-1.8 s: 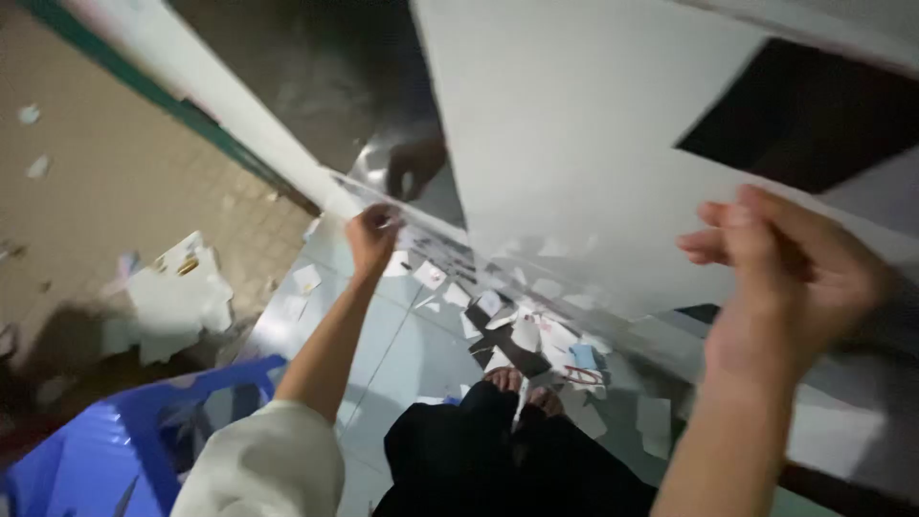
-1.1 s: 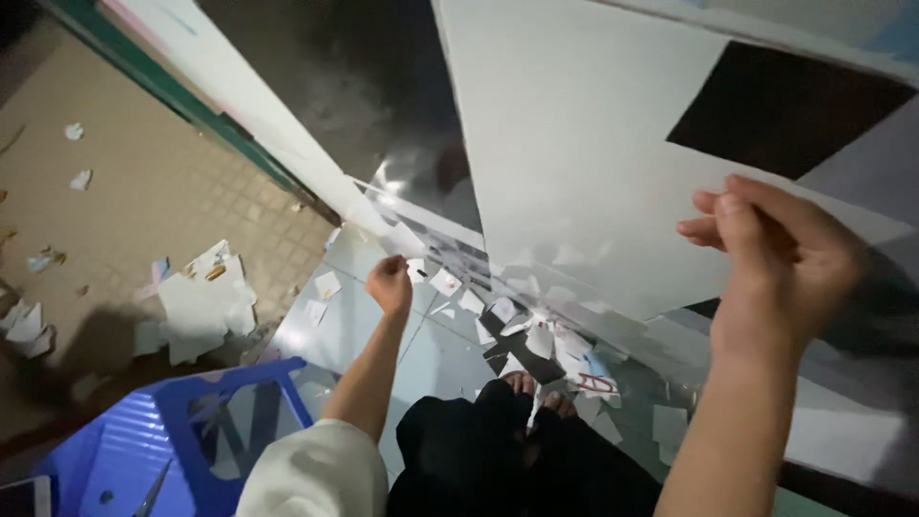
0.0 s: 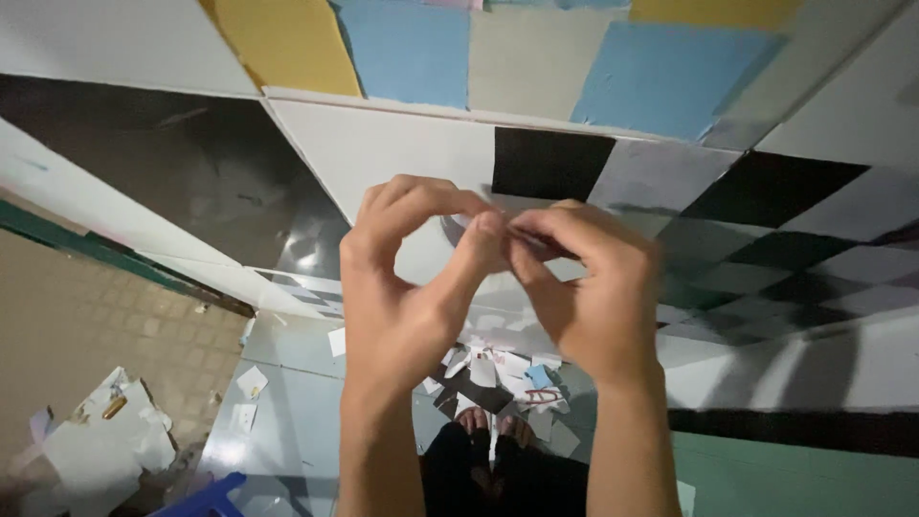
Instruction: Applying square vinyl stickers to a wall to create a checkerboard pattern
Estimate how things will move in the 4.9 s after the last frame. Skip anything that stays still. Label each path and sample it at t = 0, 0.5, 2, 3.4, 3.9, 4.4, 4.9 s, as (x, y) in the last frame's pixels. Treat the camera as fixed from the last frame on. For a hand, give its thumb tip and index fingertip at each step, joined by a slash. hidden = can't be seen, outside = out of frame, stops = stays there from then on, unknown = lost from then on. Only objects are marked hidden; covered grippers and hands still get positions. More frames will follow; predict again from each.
light grey square vinyl sticker: (495, 230) (452, 182) (444, 165) (454, 163) (458, 162) stops
left hand: (495, 215)/(497, 231) (433, 184)/(429, 196) (409, 152)/(406, 177) (421, 147)/(419, 179) (428, 139)/(425, 182) (428, 139)/(416, 196) (443, 165)/(423, 197)
right hand: (519, 230)/(512, 233) (488, 186)/(507, 172) (493, 162)/(497, 159) (502, 143)/(500, 159) (504, 139)/(500, 178) (485, 180)/(494, 181) (487, 191)/(495, 192)

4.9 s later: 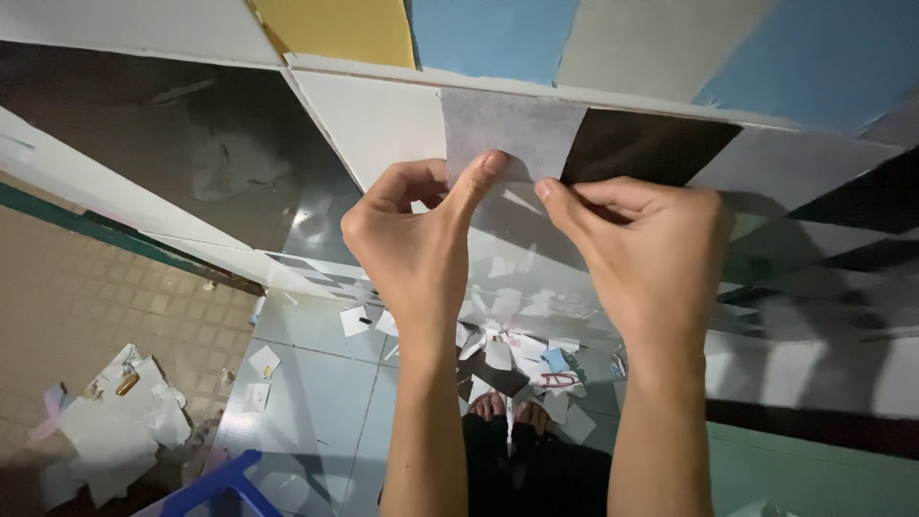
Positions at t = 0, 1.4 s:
left hand: (493, 151)/(467, 189) (393, 203)/(394, 237)
right hand: (542, 182)/(551, 182) (579, 165)/(571, 89)

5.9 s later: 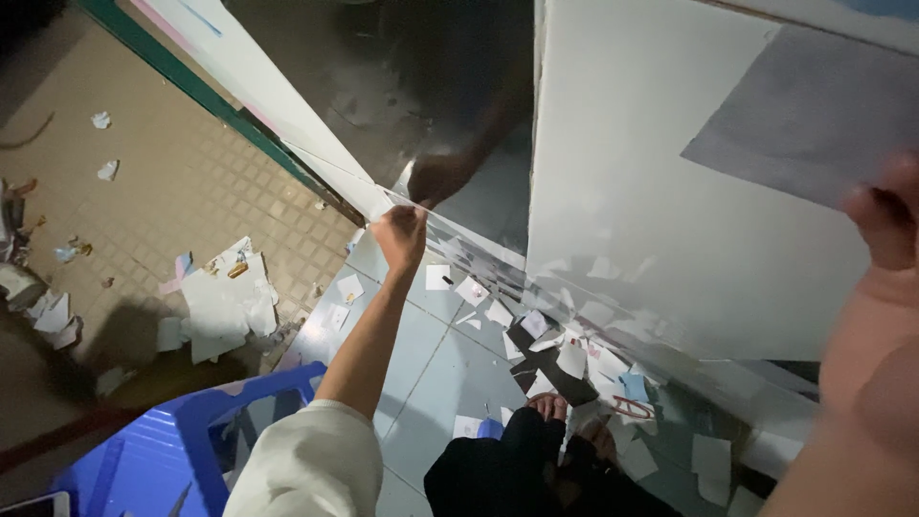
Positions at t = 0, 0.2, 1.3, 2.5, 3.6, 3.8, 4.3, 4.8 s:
black square vinyl sticker: (406, 201) (404, 201) (398, 211) (402, 225) (586, 245) (665, 211) (692, 105) (658, 99)
left hand: (421, 209)/(411, 228) (415, 214)/(413, 220) (403, 225)/(397, 240) (410, 247)/(412, 252) (621, 296)/(611, 301) (750, 341)/(721, 303) (653, 75)/(635, 105) (615, 36)/(596, 92)
right hand: outside outside (799, 200)/(763, 175) (767, 197)/(733, 180) (619, 309)/(623, 244) (723, 258)/(732, 214) (761, 93)/(732, 141) (758, 54)/(744, 67)

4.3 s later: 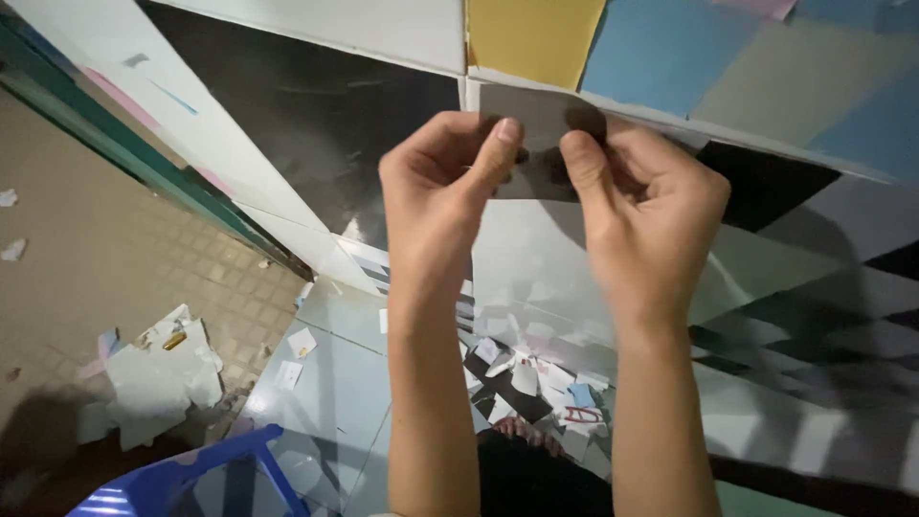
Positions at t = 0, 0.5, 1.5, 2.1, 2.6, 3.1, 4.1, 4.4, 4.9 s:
black square vinyl sticker: (538, 141) (525, 139) (529, 131) (523, 132) stops
left hand: (513, 126)/(510, 142) (495, 106)/(491, 137) (505, 93)/(485, 143) (498, 97)/(478, 144) (496, 93)/(484, 136) (492, 100)/(486, 136) (492, 90)/(484, 135) (491, 93)/(485, 133) (492, 86)/(476, 145)
right hand: (568, 132)/(566, 159) (568, 113)/(567, 120) (569, 110)/(602, 143) (566, 107)/(589, 147) (564, 107)/(586, 152) (561, 115)/(585, 156) (566, 106)/(585, 156) (562, 104)/(586, 161) (563, 107)/(587, 164)

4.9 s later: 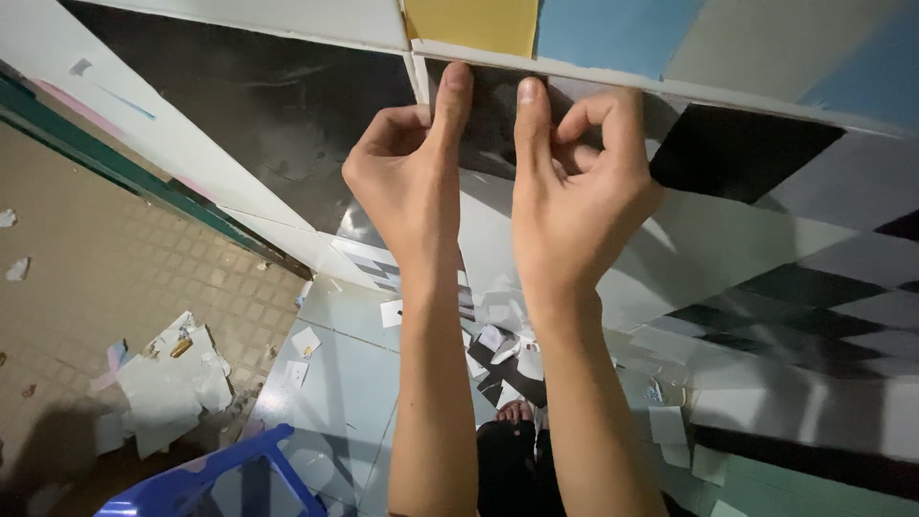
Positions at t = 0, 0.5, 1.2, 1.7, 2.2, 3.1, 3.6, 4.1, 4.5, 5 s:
left hand: (454, 69)/(443, 137) (464, 109)/(453, 138) (452, 134)/(457, 150) (478, 142)/(419, 103) (488, 178)/(479, 177) (505, 186)/(513, 167) (512, 163)/(518, 164) (493, 169)/(491, 172) (450, 149)/(458, 152) (481, 163)/(463, 173)
right hand: (533, 87)/(565, 150) (515, 118)/(566, 174) (530, 139)/(564, 174) (546, 196)/(572, 201) (600, 268)/(610, 268) (594, 272)/(610, 272) (587, 274)/(606, 271) (595, 277)/(605, 281) stops

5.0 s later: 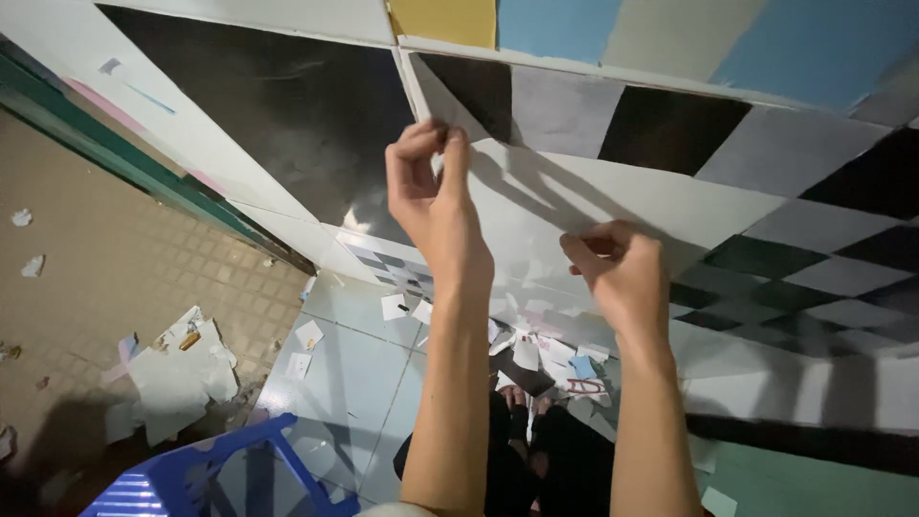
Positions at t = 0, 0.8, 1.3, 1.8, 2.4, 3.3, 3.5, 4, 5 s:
black square vinyl sticker: (464, 98) (463, 103) (460, 102) (472, 101) (470, 96) (477, 97) (476, 96) (476, 94) (488, 87)
left hand: (459, 129)/(444, 138) (481, 134)/(404, 122) (493, 123)/(445, 120) (480, 124)/(460, 135) (477, 127)/(470, 134) (479, 137)/(473, 134) (477, 140)/(472, 136) (464, 131)/(471, 156) (338, 201)/(356, 216)
right hand: (564, 239)/(577, 242) (564, 242)/(578, 246) (560, 238)/(576, 248) (580, 251)/(577, 241) (509, 195)/(521, 105) (524, 172)/(511, 133) (517, 172)/(509, 139) (486, 179)/(490, 105) (432, 154)/(425, 86)

